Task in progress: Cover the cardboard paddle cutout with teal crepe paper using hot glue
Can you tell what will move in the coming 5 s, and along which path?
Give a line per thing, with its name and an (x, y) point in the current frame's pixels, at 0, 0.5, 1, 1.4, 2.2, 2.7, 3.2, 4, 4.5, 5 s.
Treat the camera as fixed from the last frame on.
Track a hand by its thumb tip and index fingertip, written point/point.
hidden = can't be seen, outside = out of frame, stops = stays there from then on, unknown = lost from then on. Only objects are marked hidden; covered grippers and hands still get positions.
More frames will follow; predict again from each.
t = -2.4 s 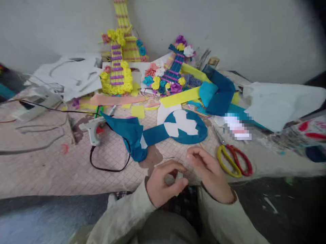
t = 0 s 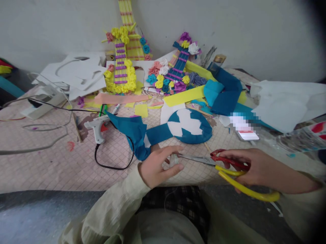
scissors with red and yellow handles: (227, 169) (229, 169) (244, 153) (232, 152) stops
small clear plastic spool: (173, 161) (174, 163) (172, 156) (176, 158) (174, 155) (177, 160) (175, 156) (178, 159) (182, 157) (224, 121)
left hand: (181, 168)/(184, 149) (182, 171)/(185, 151) (180, 162)/(173, 132) (186, 168)/(179, 133) (186, 164)/(175, 132) (189, 171)/(184, 138) (185, 164)/(176, 136) (189, 169)/(184, 141) (191, 172)/(180, 137) (177, 158)/(180, 148)
right hand: (229, 178)/(214, 159) (235, 177)/(215, 162) (242, 155)/(247, 149) (207, 157)/(202, 152) (192, 162)/(190, 163) (186, 159)/(186, 160) (191, 162)/(190, 166) (188, 159)/(189, 158) (185, 168)/(183, 166) (217, 122)/(219, 123)

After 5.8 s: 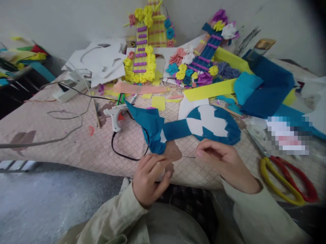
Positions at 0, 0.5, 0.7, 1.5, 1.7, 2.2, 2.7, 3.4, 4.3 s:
left hand: (166, 173)/(172, 162) (154, 165)/(159, 154) (155, 163)/(159, 153) (155, 162)/(161, 154) stops
right hand: (198, 152)/(198, 156) (179, 146)/(180, 148) (170, 150)/(171, 152) (160, 147)/(162, 149) (160, 146)/(161, 149) (160, 146)/(161, 149) (160, 147)/(161, 149) (158, 146)/(163, 143) (167, 154)/(163, 152)

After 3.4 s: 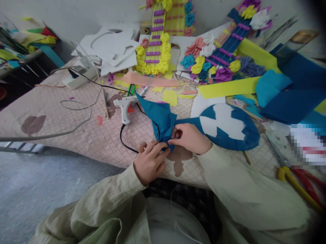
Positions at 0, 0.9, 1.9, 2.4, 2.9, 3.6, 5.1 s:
cardboard paddle with teal crepe paper: (190, 123) (190, 128) (190, 129) (190, 129) (190, 126) (189, 121) (216, 114)
left hand: (162, 159)/(171, 151) (162, 158)/(171, 150) (164, 158)/(170, 152) (167, 156)/(170, 152) (164, 146)/(172, 140) (161, 141)/(164, 131) (177, 133)/(185, 126)
right hand: (168, 142)/(174, 140) (177, 152)/(173, 149) (177, 159)/(174, 155) (185, 156)/(176, 154) (182, 149)/(177, 141) (172, 130)/(173, 133) (186, 134)/(190, 128)

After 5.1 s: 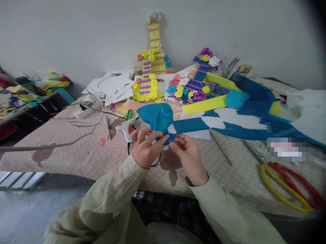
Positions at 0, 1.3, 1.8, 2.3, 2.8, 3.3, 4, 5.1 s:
cardboard paddle with teal crepe paper: (190, 125) (190, 126) (194, 132) (191, 134) (195, 124) (194, 127) (186, 127) (187, 126)
left hand: (164, 143)/(169, 137) (172, 146)/(177, 141) (177, 166)/(176, 160) (176, 159)/(174, 159) (175, 169)/(176, 162) (176, 168)/(172, 141) (179, 149)/(172, 153) (167, 158)/(168, 157)
right hand: (170, 142)/(173, 138) (180, 142)/(179, 139) (182, 155)/(184, 147) (178, 162)/(180, 154) (197, 146)/(196, 141) (204, 151)/(197, 147) (207, 143)/(201, 141) (203, 145)/(199, 146)

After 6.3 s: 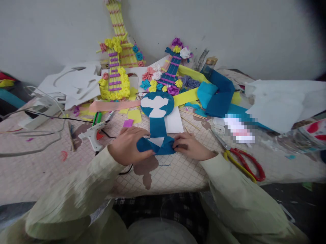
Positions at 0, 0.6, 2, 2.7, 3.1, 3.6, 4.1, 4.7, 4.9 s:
left hand: (153, 149)/(150, 136) (166, 139)/(159, 143) (164, 134)/(160, 133) (161, 130)/(159, 133) (162, 131)/(158, 132) (145, 145)/(143, 140) (150, 128)/(146, 130) (148, 120)/(149, 117) (151, 129)/(150, 120)
right hand: (175, 148)/(174, 150) (176, 149)/(174, 149) (174, 147)/(176, 147) (172, 146)/(176, 143) (170, 144)/(177, 143) stops

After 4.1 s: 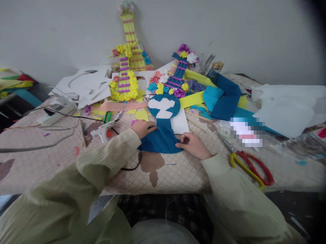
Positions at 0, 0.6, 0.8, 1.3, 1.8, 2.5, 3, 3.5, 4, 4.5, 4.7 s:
left hand: (157, 128)/(153, 130) (156, 120)/(156, 117) (159, 128)/(158, 120) (172, 137)/(177, 127) (169, 122)/(173, 120) (175, 132)/(173, 132) (174, 132)/(173, 132) (175, 132)/(174, 132) (172, 132)/(170, 132) (173, 132)/(172, 132) (174, 132)/(173, 131)
right hand: (176, 144)/(183, 144) (176, 144)/(182, 144) (176, 144)/(183, 144) (176, 145)/(183, 144) (176, 145)/(183, 144) (176, 144)/(183, 144) (180, 149)/(182, 144) (182, 151)/(179, 147) stops

